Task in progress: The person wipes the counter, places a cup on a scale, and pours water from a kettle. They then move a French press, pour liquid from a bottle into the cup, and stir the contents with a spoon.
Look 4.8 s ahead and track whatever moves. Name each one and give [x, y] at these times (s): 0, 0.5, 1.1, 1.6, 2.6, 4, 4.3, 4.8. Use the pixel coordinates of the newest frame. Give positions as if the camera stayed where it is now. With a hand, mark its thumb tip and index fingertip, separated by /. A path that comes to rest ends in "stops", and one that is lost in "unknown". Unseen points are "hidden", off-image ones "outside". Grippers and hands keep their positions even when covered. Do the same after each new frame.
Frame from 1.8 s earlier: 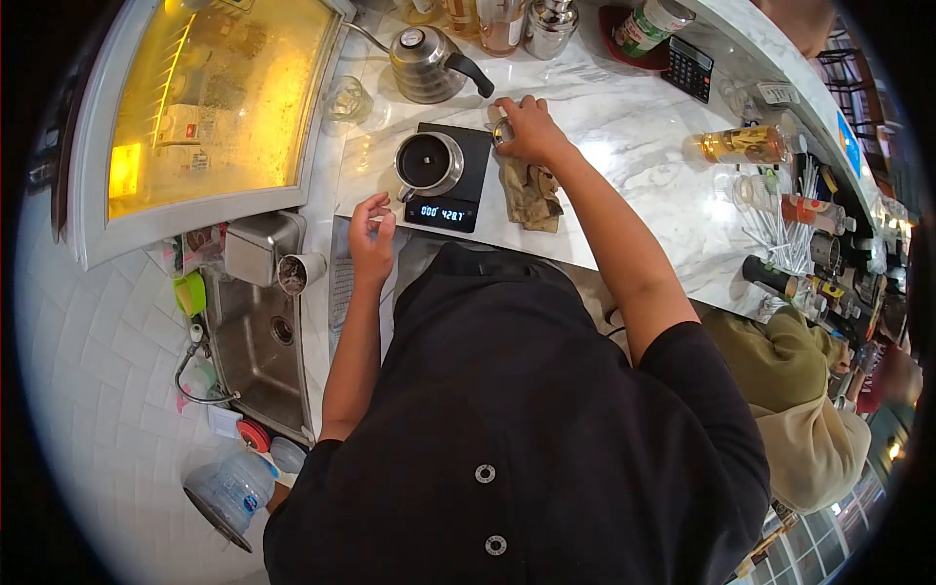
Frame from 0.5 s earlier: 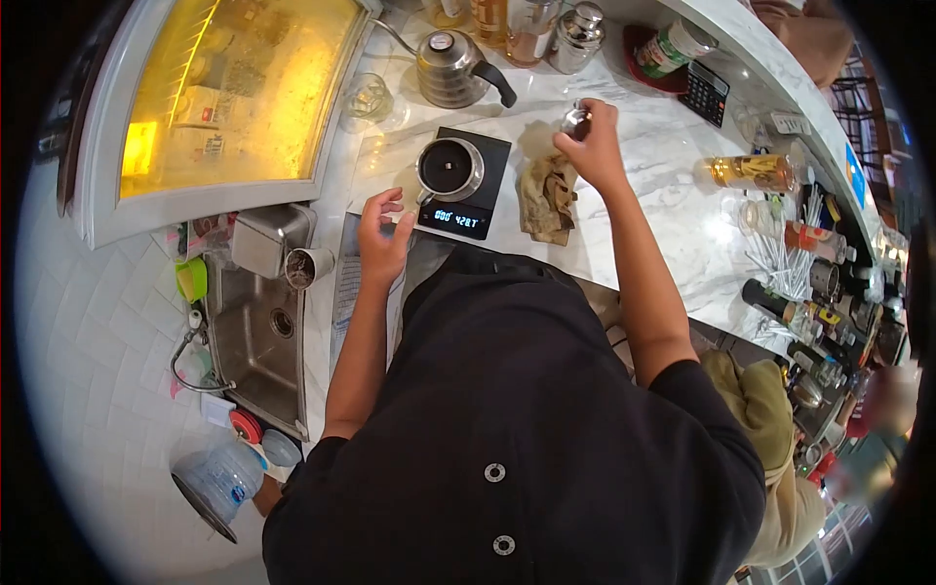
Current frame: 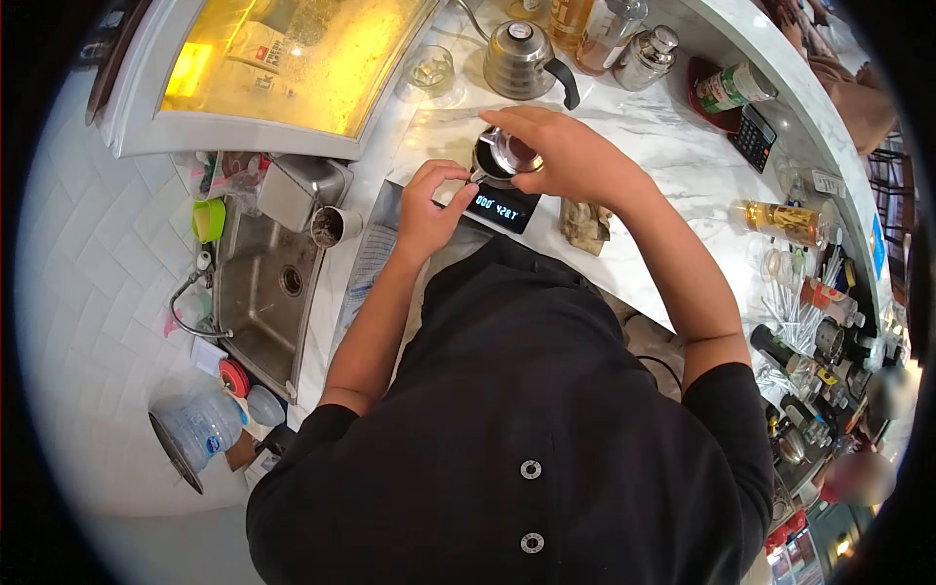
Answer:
round steel filter lid: [513, 149] [498, 156] [507, 151] [508, 151] [445, 120] [432, 119] stops
steel coffee drip filter on glass mug: [496, 155] [496, 155] [496, 155] [508, 156] [448, 126] [433, 127] stops
left hand: [472, 189]/[467, 176] [474, 193]/[467, 178] [469, 198]/[459, 171] [480, 187]/[474, 176] [421, 159]/[420, 151] [443, 179]/[435, 168] [421, 170]/[407, 157] [403, 159]/[401, 155]
right hand: [525, 170]/[486, 109] [508, 181]/[477, 129] [541, 195]/[554, 144] [521, 189]/[521, 124] [458, 147]/[449, 98] [505, 128]/[507, 106] [466, 132]/[457, 106] [446, 141]/[426, 112]

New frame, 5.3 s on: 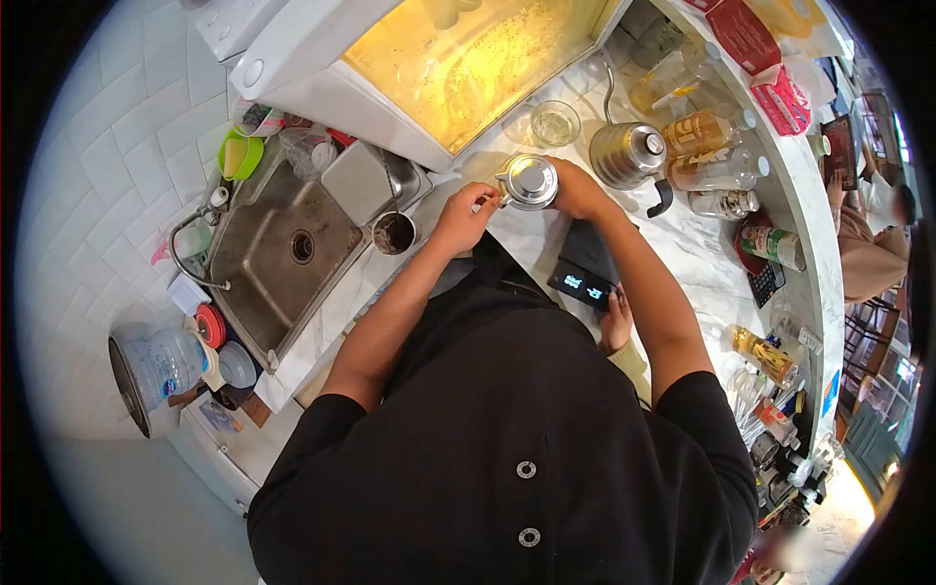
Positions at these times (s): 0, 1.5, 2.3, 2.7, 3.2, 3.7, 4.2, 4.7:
round steel filter lid: [532, 178] [530, 178] [530, 178] [530, 178] [530, 179] [530, 190] [523, 201] [587, 187]
steel coffee drip filter on glass mug: [529, 183] [527, 183] [527, 183] [527, 183] [527, 183] [528, 194] [515, 200] [524, 198]
left hand: [496, 202]/[497, 193] [416, 289]/[411, 272] [492, 231]/[483, 213] [485, 239]/[476, 221] [499, 212]/[491, 193] [519, 236]/[507, 232] [511, 238]/[502, 232] [506, 236]/[497, 232]
right hand: [535, 203]/[527, 166] [464, 261]/[467, 247] [553, 148]/[554, 95] [556, 152]/[557, 98] [539, 136]/[549, 80] [544, 220]/[532, 163] [532, 224]/[504, 175] [578, 208]/[592, 160]

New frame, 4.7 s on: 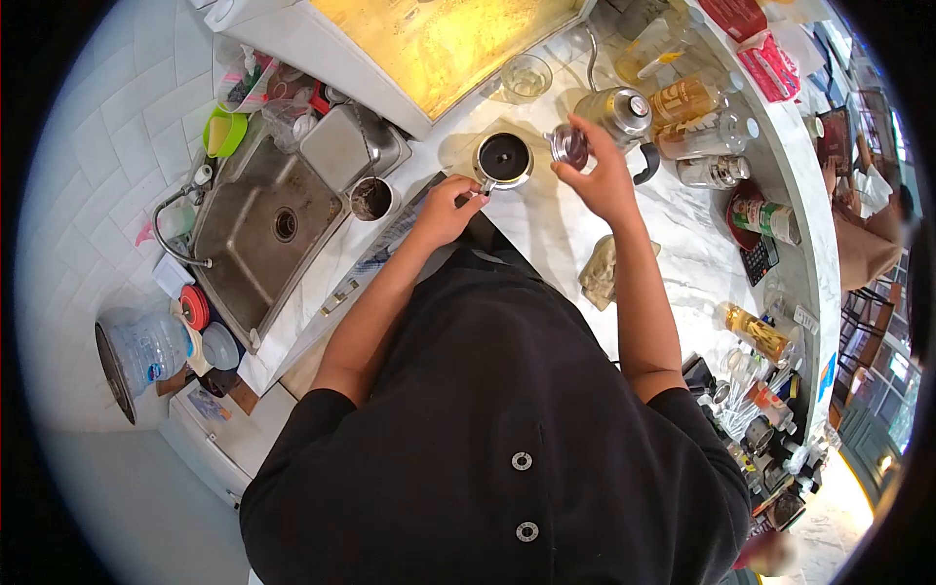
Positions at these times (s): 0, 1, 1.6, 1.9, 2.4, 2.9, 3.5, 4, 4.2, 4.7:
round steel filter lid: [567, 145] [549, 186] stops
long twisted metal bar spoon: [361, 151] [361, 151] [361, 151] [361, 151] [361, 151] [361, 151] [367, 132] [348, 182] [356, 201] [386, 202]
left hand: [485, 200]/[477, 196] [478, 204]/[472, 197] [471, 204]/[469, 195] [476, 204]/[473, 197] [474, 202]/[475, 197] [447, 198]/[450, 179] [380, 236]/[385, 231] [383, 232]/[387, 221] [384, 232]/[387, 221] [387, 239]/[387, 219]
right hand: [558, 166]/[572, 119] [544, 206]/[548, 170] [503, 201]/[512, 198] [479, 192]/[478, 206] [501, 194]/[500, 201] [522, 182]/[526, 180] [360, 156]/[380, 138] [349, 187]/[353, 186] [364, 202]/[363, 200] [394, 196]/[395, 198]

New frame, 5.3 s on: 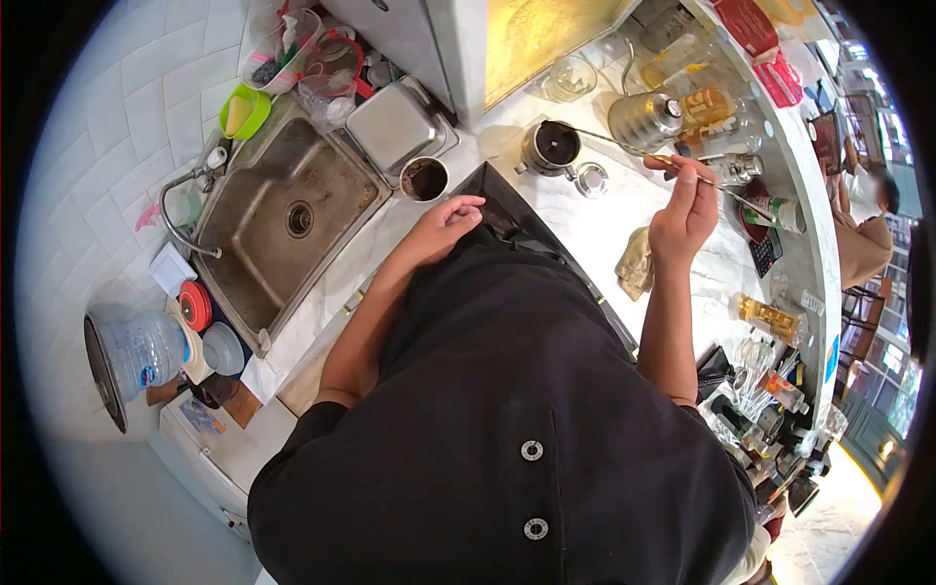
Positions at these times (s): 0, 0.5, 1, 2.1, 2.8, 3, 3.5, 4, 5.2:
long twisted metal bar spoon: [665, 162] [634, 154] [630, 165] [626, 182] [635, 164] [638, 172] [634, 154] [629, 165] [636, 116]
left hand: [477, 216]/[482, 204] [513, 180]/[509, 166] [520, 172]/[517, 174] stops
right hand: [686, 168]/[673, 158] [638, 155]/[626, 149] [623, 160]/[617, 156] [613, 171]/[614, 166] [628, 164]/[625, 157] [628, 169]/[620, 161] [627, 152]/[625, 147] [611, 161]/[615, 163] [637, 116]/[631, 115]

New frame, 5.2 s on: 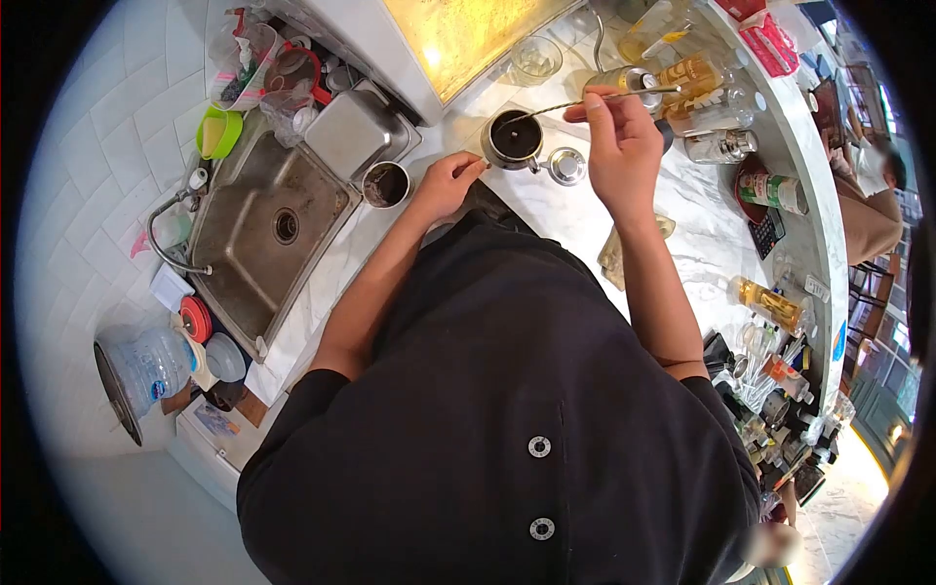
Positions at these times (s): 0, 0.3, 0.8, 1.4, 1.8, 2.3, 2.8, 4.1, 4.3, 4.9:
long twisted metal bar spoon: [591, 99] [600, 141] [591, 105] [581, 176] [584, 111] [601, 162] [593, 111] [579, 166] [562, 137] [583, 163]
right hand: [589, 101]/[584, 99] [594, 140]/[602, 140] [585, 102]/[577, 99] [560, 172]/[580, 169] [577, 110]/[572, 111] [592, 159]/[602, 158] [602, 110]/[594, 102] [568, 162]/[582, 162] [551, 138]/[554, 134] [574, 163]/[590, 164]

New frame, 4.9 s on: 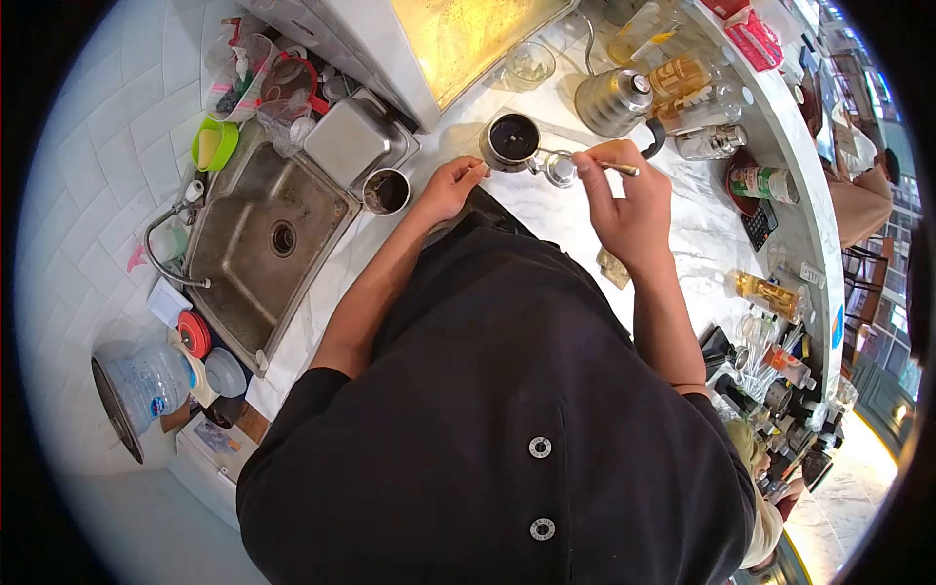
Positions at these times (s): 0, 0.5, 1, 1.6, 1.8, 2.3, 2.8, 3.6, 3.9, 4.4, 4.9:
steel coffee drip filter on glass mug: [512, 140] [511, 142] [512, 140] [526, 177] [538, 189] [541, 189] [517, 175] [509, 152] stops
long twisted metal bar spoon: [585, 159] [584, 104] [588, 160] [611, 177] [630, 177] [648, 224] [609, 179] [580, 169] [587, 145] [608, 127] [577, 168]
left hand: [483, 170]/[487, 175] [481, 168]/[485, 175] [487, 167]/[490, 176] [499, 191]/[503, 202] [509, 200]/[515, 210] [511, 193]/[515, 203] [482, 180]/[489, 190] [472, 157]/[483, 163] [476, 155]/[486, 163] stops
right hand: [577, 160]/[592, 160] [592, 96]/[591, 96] [586, 160]/[595, 151] [607, 172]/[605, 160] [640, 175]/[636, 161] [637, 229]/[644, 214] [610, 178]/[608, 167] [571, 170]/[575, 152] [576, 144]/[572, 133] [625, 126]/[619, 120] [566, 170]/[571, 153]

